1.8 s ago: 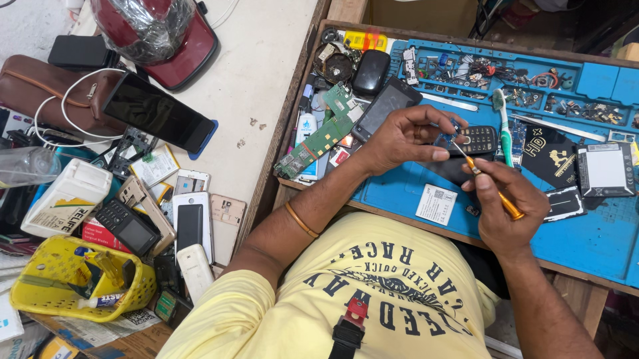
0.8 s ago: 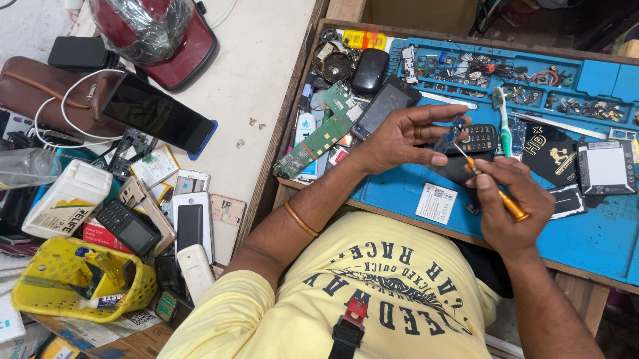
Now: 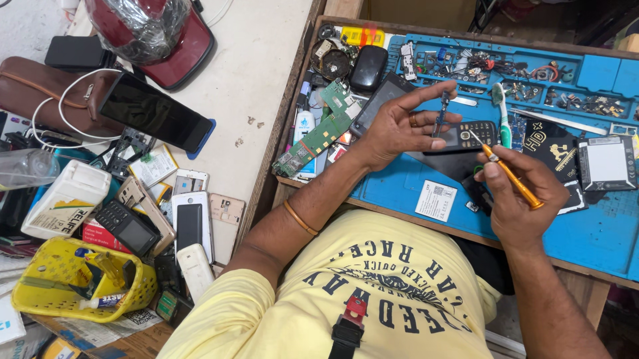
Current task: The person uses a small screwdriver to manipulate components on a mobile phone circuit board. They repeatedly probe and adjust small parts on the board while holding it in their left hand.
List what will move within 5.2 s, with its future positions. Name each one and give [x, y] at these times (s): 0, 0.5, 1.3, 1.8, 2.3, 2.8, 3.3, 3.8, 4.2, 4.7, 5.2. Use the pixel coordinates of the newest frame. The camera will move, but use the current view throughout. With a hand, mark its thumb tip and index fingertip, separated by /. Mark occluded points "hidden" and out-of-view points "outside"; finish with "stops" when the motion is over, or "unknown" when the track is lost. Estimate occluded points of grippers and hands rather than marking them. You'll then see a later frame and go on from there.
small orange screwdriver: [509, 175] [496, 178] [504, 181] [492, 184] [490, 173] [481, 176] [484, 171] stops
small blue phone circuit board: [441, 117] [452, 137] [451, 139] [454, 147] [449, 146] [456, 158] [460, 150] [456, 155] stops
left hand: [439, 148]/[449, 84] [437, 170]/[464, 109] [437, 174]/[467, 114] [438, 178]/[471, 118] [447, 177]/[471, 119] [449, 188]/[481, 137] [454, 165]/[473, 133] [451, 157]/[455, 148] [447, 149]/[448, 148] [448, 156]/[444, 157] [445, 151]/[438, 153]
right hand: [491, 164]/[496, 152] [479, 168]/[483, 154] [492, 169]/[491, 157] [481, 170]/[481, 161] [467, 167]/[476, 152] [457, 169]/[466, 157] [467, 163]/[472, 157] [466, 165]/[471, 160] [463, 165]/[470, 160] [470, 164]/[473, 162] [469, 165]/[468, 156]

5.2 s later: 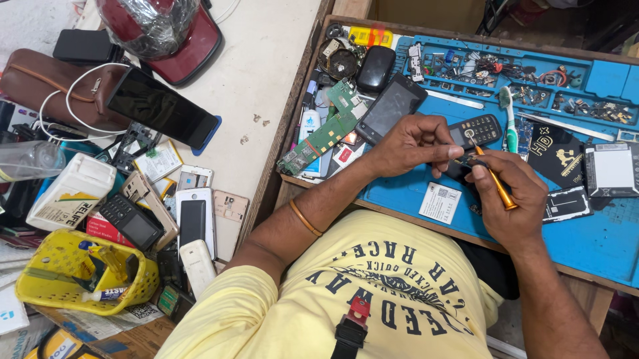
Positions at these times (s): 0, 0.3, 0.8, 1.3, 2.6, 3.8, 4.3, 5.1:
small orange screwdriver: [493, 173] [513, 174] [494, 186] [491, 187] [512, 179] [494, 184] stops
small blue phone circuit board: [464, 160] [458, 139] [456, 139] [452, 111] [467, 130] stops
left hand: [453, 153]/[445, 155] [447, 132]/[440, 135] [446, 131]/[442, 134] [444, 123]/[456, 102] [452, 143]/[467, 124] [451, 143]/[462, 120] stops
right hand: [476, 168]/[476, 159] [499, 165]/[495, 156] [481, 174]/[484, 159] [479, 176]/[486, 160] [498, 165]/[500, 153] [480, 174]/[486, 160] [483, 172]/[487, 160] [485, 172]/[487, 160]

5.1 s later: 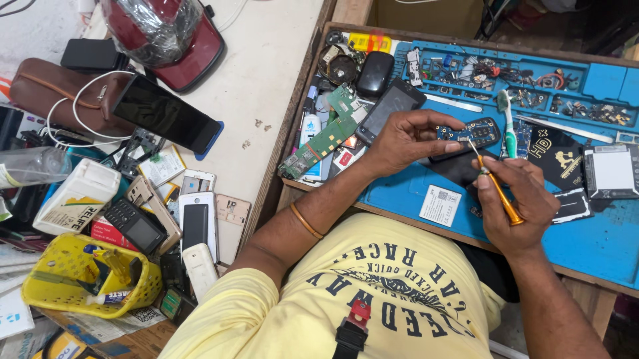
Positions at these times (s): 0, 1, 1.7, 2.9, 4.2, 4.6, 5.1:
small orange screwdriver: [496, 186] [485, 190] [494, 188] [491, 182] [507, 179] stops
small blue phone circuit board: [460, 135] [456, 142] [457, 136] [452, 174] [470, 157] stops
left hand: [449, 147]/[458, 125] [452, 155]/[461, 133] [449, 148]/[460, 129] [442, 181]/[478, 124] [453, 163]/[471, 136] [452, 163]/[464, 143] [451, 157]/[463, 137]
right hand: [483, 174]/[485, 162] [472, 179]/[476, 165] [481, 175]/[484, 165] [469, 176]/[479, 162] [487, 168]/[491, 161] [487, 168]/[493, 159] [479, 174]/[495, 159]

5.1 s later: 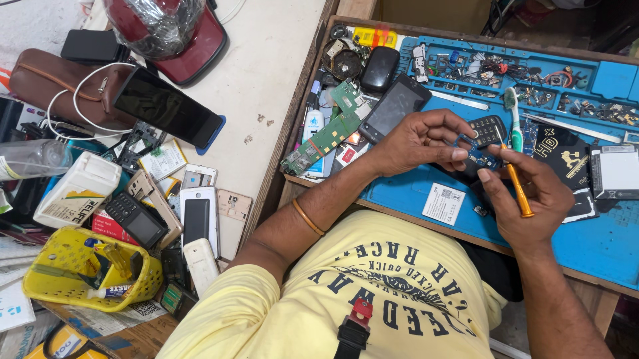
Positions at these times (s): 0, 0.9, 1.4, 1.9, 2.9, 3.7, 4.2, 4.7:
small orange screwdriver: [514, 177] [512, 189] [513, 181] [516, 188] [489, 188] [552, 172] [538, 173] [529, 178]
small blue phone circuit board: [479, 157] [478, 157] [481, 155] [465, 129] [469, 136] [463, 107] [467, 116] [471, 148]
left hand: [458, 154]/[471, 134] [455, 140]/[475, 128] [458, 149]/[472, 135] [450, 131]/[451, 125] [453, 140]/[458, 128] [446, 118]/[457, 101] [456, 132]/[464, 107] [462, 154]/[474, 142]
right hand: [486, 173]/[503, 158] [480, 176]/[503, 167] [492, 166]/[508, 160] [501, 174]/[500, 160] [473, 175]/[479, 164] [537, 156]/[531, 146] [519, 157]/[523, 151] [499, 167]/[516, 153]

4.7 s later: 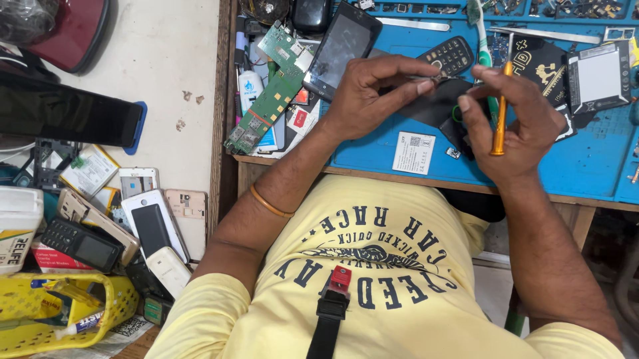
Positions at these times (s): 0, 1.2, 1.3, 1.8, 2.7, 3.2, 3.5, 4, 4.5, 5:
small orange screwdriver: [502, 105] [505, 99] [504, 98] [533, 99] [534, 99] [543, 91] [524, 117] [505, 108] [516, 105] [522, 104]
small blue phone circuit board: [431, 79] [443, 77] [444, 76] [471, 73] [474, 70] [482, 66] [474, 54] [475, 59] [477, 55] [475, 50]
left hand: [422, 88]/[434, 70] [428, 76]/[422, 85] [429, 76]/[424, 85] [451, 93]/[466, 59] [454, 88]/[468, 55] [458, 85]/[469, 52] [456, 74]/[467, 39] [458, 77]/[469, 40] [459, 74]/[469, 38] [459, 70]/[468, 36]
right hand: [467, 96]/[486, 76] [462, 97]/[491, 68] [463, 97]/[490, 70] [494, 93]/[525, 69] [494, 94]/[525, 67] [515, 89]/[543, 59] [523, 105]/[525, 78] [487, 97]/[493, 81] [501, 97]/[506, 80] [505, 94]/[510, 77]

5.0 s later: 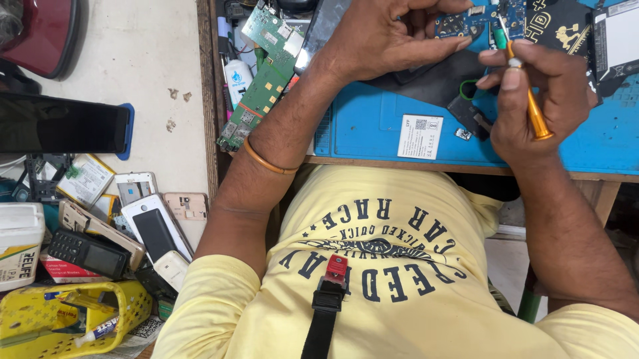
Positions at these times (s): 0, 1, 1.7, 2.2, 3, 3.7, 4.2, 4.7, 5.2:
small orange screwdriver: [523, 84] [525, 87] [532, 89] [529, 89] [530, 83] [505, 91] [503, 91] [506, 91] [518, 83]
right hand: [503, 73]/[509, 53] [517, 77]/[524, 59] [523, 75]/[530, 58] [520, 70]/[526, 53] [516, 69]/[521, 50] [491, 77]/[495, 62] [493, 73]/[501, 57] [493, 74]/[497, 55] [497, 70]/[499, 53]

